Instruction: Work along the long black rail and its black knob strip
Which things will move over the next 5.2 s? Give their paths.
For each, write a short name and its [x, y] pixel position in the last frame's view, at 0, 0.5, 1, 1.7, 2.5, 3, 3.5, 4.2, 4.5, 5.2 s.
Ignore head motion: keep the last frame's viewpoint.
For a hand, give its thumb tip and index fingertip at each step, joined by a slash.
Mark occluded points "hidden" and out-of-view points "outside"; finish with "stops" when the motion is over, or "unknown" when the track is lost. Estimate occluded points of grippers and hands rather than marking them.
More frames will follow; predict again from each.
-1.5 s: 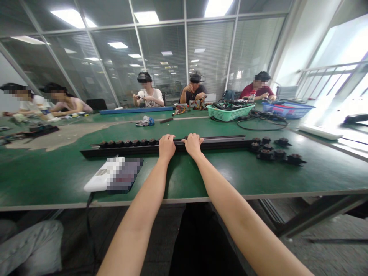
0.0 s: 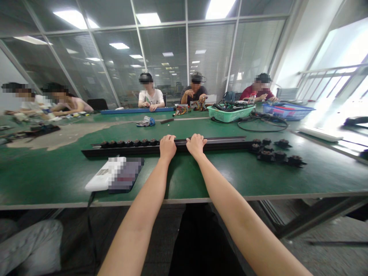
black knob module: [190, 140] [191, 140] [192, 139] [192, 139] [193, 139] [194, 139] [195, 139] [198, 139] stops
right hand: [189, 139]/[191, 139] [189, 139]/[192, 139] [191, 139]/[193, 139] [192, 139]/[194, 138] [194, 140]/[195, 139] [195, 139]/[196, 139] [194, 140]/[197, 141] stops

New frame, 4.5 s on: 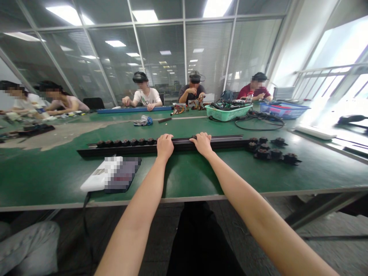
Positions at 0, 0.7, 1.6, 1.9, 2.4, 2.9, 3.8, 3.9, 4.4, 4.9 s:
black knob module: [195, 137] [196, 137] [198, 137] [199, 137] [199, 137] [200, 137] [202, 137] stops
right hand: [191, 139]/[195, 140] [192, 138]/[196, 140] [194, 137]/[198, 140] [195, 137]/[198, 140] [196, 137]/[199, 139] [196, 137]/[199, 140] [199, 136]/[200, 140] stops

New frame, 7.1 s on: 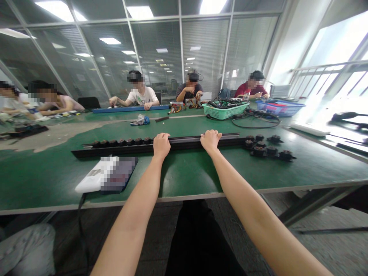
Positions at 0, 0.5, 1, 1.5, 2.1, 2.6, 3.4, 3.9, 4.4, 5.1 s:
black knob module: [205, 136] [206, 136] [206, 136] [207, 136] [208, 136] [209, 136] [209, 136] [210, 136] stops
right hand: [204, 135]/[205, 137] [204, 135]/[205, 137] [205, 135]/[206, 136] [206, 135]/[207, 137] [207, 135]/[208, 137] [208, 135]/[208, 136] [207, 136]/[212, 136] [208, 135]/[211, 136] [209, 135]/[213, 136] [212, 135]/[215, 136]

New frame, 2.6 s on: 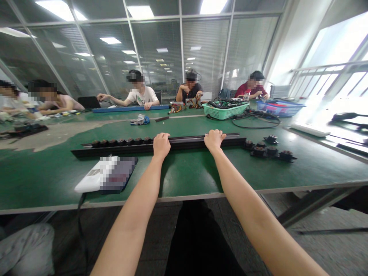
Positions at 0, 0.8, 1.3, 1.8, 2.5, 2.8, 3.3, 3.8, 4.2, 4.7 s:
black knob module: [209, 136] [209, 136] [210, 136] [211, 135] [213, 136] [214, 135] [215, 135] [215, 136] [217, 135] [218, 135]

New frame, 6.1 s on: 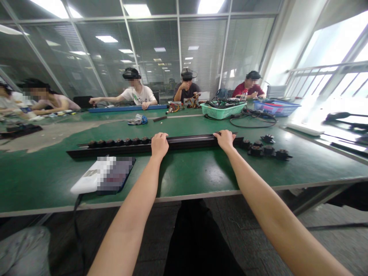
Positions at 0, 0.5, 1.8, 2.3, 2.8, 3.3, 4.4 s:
black knob module: [220, 134] [221, 134] [225, 134] [226, 134] stops
right hand: [215, 132]/[216, 135] [218, 132]/[219, 135] [218, 135]/[223, 136] [220, 133]/[224, 136] [221, 134]/[225, 136] [222, 133]/[226, 136] [225, 134]/[228, 136]

